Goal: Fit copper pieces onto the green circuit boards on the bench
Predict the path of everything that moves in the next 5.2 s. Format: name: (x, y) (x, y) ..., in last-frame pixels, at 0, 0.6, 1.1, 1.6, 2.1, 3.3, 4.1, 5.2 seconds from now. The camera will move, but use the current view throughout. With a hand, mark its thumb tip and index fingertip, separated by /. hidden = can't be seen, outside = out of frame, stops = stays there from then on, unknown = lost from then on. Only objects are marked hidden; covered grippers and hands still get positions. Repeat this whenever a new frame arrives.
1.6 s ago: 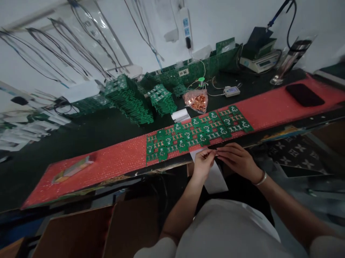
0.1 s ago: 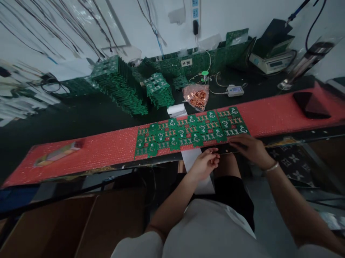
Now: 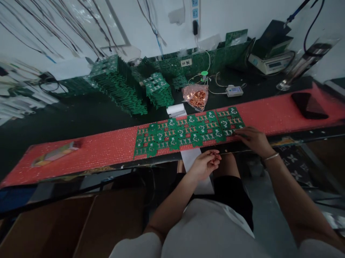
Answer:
right hand: (237, 136)/(233, 134) (239, 133)/(233, 133) (239, 133)/(234, 134) (237, 132)/(233, 129) (239, 131)/(229, 127) (237, 132)/(229, 123) (236, 130)/(227, 123) (239, 133)/(237, 121)

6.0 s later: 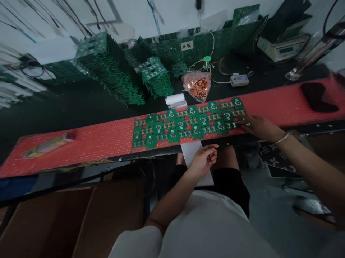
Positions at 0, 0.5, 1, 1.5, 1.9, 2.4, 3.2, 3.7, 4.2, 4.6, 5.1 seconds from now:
small copper piece: hidden hidden hidden hidden hidden hidden hidden (219, 146) (222, 146) (221, 147) (230, 126)
left hand: (217, 150)/(218, 147) (219, 148)/(218, 143) (221, 147)/(220, 145) (220, 147)/(218, 143) (222, 148)/(220, 145) (220, 148)/(218, 145) (221, 146)/(219, 143) (218, 144)/(219, 144) (220, 146)/(222, 150) (224, 147)/(221, 151) (220, 145)/(221, 147)
right hand: (241, 126)/(236, 118) (233, 138)/(230, 132) (222, 147)/(222, 150) (223, 152)/(219, 147) (229, 144)/(225, 138) (236, 126)/(231, 127) (222, 150)/(218, 145) (221, 147)/(220, 149) (224, 145)/(222, 146) (225, 152)/(221, 148) (233, 127)/(230, 125)

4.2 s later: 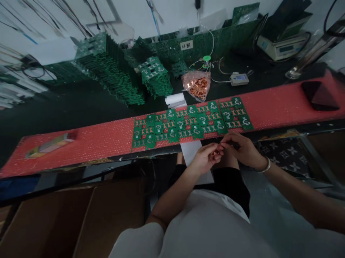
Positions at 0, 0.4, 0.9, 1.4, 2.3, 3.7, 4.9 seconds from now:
handful of small copper pieces: (215, 154) (213, 154) (212, 154) (212, 153) (210, 151) (206, 151) (203, 149)
small copper piece: (221, 145) (220, 146) (230, 125) (228, 124) hidden hidden hidden
small copper piece: hidden hidden hidden hidden (210, 143) (213, 129) hidden
left hand: (220, 145)/(221, 150) (223, 146)/(220, 150) (219, 145)/(221, 146) (217, 144)/(219, 145) (207, 137)/(214, 143) (209, 140)/(212, 142) (199, 136)/(208, 138)
right hand: (223, 144)/(221, 145) (224, 151)/(220, 147) (232, 126)/(229, 124) (231, 127)/(226, 126) (214, 146)/(211, 144) (214, 130)/(213, 127) (206, 146)/(203, 145)

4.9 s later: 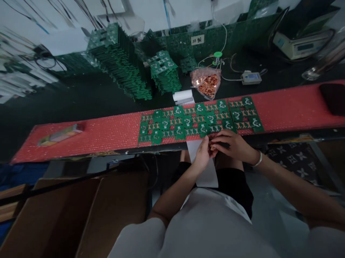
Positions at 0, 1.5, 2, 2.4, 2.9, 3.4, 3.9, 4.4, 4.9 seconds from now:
handful of small copper pieces: (211, 148) (211, 150) (209, 151) (209, 151) (208, 151) (204, 150) (204, 150) (201, 146) (201, 153)
left hand: (208, 135)/(216, 138) (215, 141)/(216, 145) (216, 143)/(214, 143) (216, 142)/(214, 143) (214, 141)/(212, 142) (208, 142)/(210, 143) (207, 142)/(210, 143) (197, 135)/(205, 139) (205, 142)/(207, 147)
right hand: (214, 145)/(211, 144) (219, 141)/(217, 137) (219, 130)/(214, 129) (219, 130)/(216, 132) (213, 147)/(212, 143) (214, 132)/(211, 130) (213, 131)/(210, 130) (208, 147)/(205, 144) (207, 142)/(205, 143)

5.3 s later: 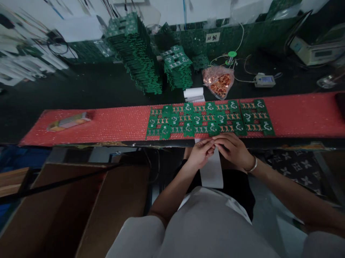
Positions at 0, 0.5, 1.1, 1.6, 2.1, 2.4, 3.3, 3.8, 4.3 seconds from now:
handful of small copper pieces: (209, 151) (198, 148) (196, 148) (196, 148) (198, 149) (197, 150) (193, 149) stops
small copper piece: hidden hidden hidden hidden hidden (201, 142) (200, 130) (200, 131) hidden
left hand: (216, 142)/(215, 143) (202, 137)/(205, 140) (198, 138)/(203, 139) (190, 131)/(202, 136) (200, 138)/(203, 142) (202, 141)/(202, 138) (196, 139)/(196, 140) (186, 134)/(195, 137) (186, 134)/(198, 138)
right hand: (217, 145)/(212, 144) (210, 136)/(206, 136) (206, 132)/(202, 132) (200, 146)/(196, 143) (203, 142)/(200, 141) (205, 146)/(199, 145) (202, 133)/(198, 133) (202, 136)/(199, 135) (195, 145)/(194, 146)

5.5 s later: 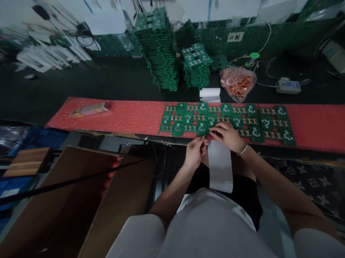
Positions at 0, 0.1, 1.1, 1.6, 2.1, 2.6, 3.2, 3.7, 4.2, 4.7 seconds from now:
handful of small copper pieces: (203, 149) (202, 149) (193, 149) (187, 150) (179, 152) (177, 150) (176, 150) (175, 147) (177, 148) (184, 151)
small copper piece: hidden hidden (199, 141) (191, 142) (191, 135) (193, 130) (193, 130) (193, 132) hidden hidden
left hand: (205, 137)/(205, 142) (205, 137)/(205, 142) (200, 141)/(198, 145) (193, 142)/(193, 145) (185, 141)/(188, 144) (180, 138)/(184, 143) (179, 138)/(184, 142) (175, 135)/(182, 139) (172, 130)/(184, 133) (186, 141)/(191, 145)
right hand: (212, 133)/(210, 131) (211, 132)/(208, 131) (199, 145)/(198, 141) (192, 146)/(191, 143) (191, 138)/(191, 136) (194, 132)/(192, 130) (193, 132)/(193, 131) (193, 134)/(194, 133) (183, 149)/(182, 148) (190, 147)/(186, 146)

